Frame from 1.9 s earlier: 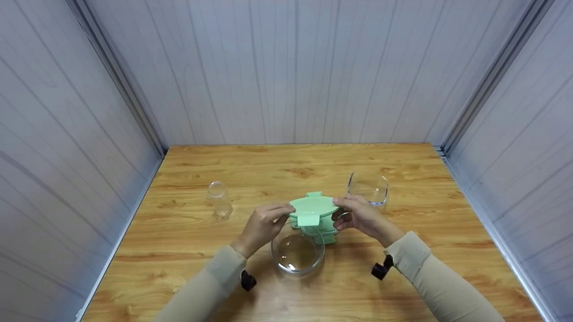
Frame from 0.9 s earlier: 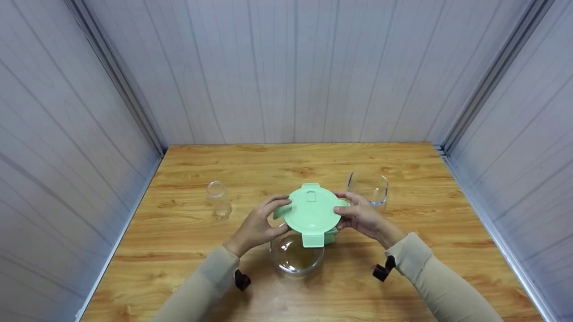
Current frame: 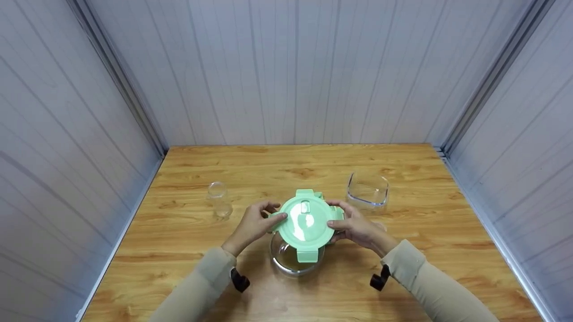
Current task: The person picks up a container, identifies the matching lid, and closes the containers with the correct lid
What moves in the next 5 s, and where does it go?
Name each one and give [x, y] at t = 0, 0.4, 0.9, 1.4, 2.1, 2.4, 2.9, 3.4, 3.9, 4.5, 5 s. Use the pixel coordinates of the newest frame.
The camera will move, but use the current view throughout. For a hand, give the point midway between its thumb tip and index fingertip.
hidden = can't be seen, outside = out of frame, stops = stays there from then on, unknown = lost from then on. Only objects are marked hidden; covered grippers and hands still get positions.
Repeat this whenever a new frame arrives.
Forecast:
round green lid with clip tabs: [306, 223] [303, 228] [301, 237] [299, 243] stops
left hand: [282, 209] [281, 216] [279, 225] [278, 230] [277, 231] [277, 232] [281, 229] [289, 226] stops
right hand: [322, 212] [318, 217] [315, 226] [314, 232] [313, 232] [313, 231] [314, 232] [319, 239] stops

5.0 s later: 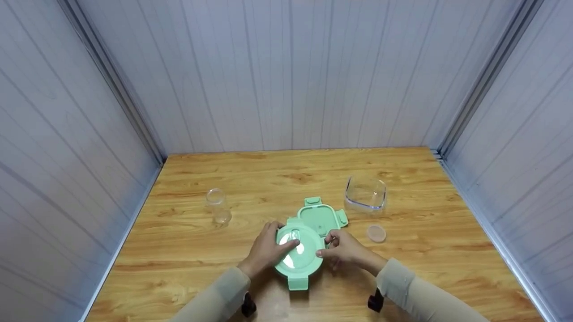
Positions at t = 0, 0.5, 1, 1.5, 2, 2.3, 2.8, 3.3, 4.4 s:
left hand: [290, 232] [291, 233] [291, 233] [290, 234] [288, 231] [287, 230] [286, 231] [284, 231] [268, 247]
right hand: [318, 247] [318, 248] [316, 248] [316, 246] [308, 236] [302, 233] stops

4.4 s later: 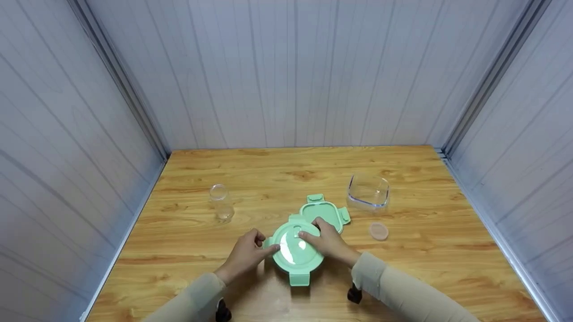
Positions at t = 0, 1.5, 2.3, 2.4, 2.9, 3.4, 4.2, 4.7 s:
left hand: [270, 242] [274, 245] [276, 241] [276, 239] [277, 238] [276, 231] [278, 222] [275, 220]

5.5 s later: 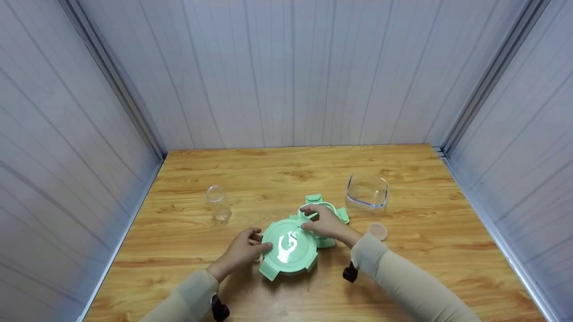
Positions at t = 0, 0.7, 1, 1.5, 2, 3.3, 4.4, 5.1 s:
left hand: [264, 236] [268, 238] [268, 233] [271, 229] [274, 227] [279, 230] stops
right hand: [298, 216] [299, 223] [303, 226] [309, 231] [311, 234] [312, 238] [312, 239] [308, 236]

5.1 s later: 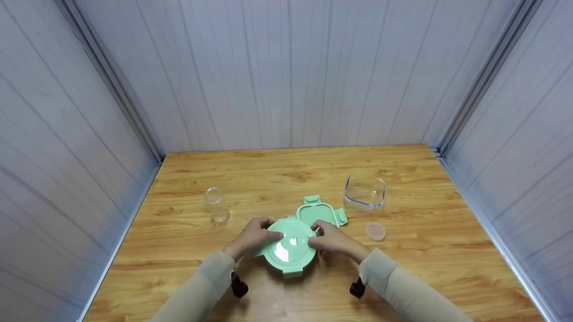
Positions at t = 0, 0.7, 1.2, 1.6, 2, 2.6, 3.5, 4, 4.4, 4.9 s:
left hand: [279, 230] [276, 229] [271, 234] [267, 239] [265, 242] stops
right hand: [307, 237] [297, 223] [292, 221] [290, 224] stops

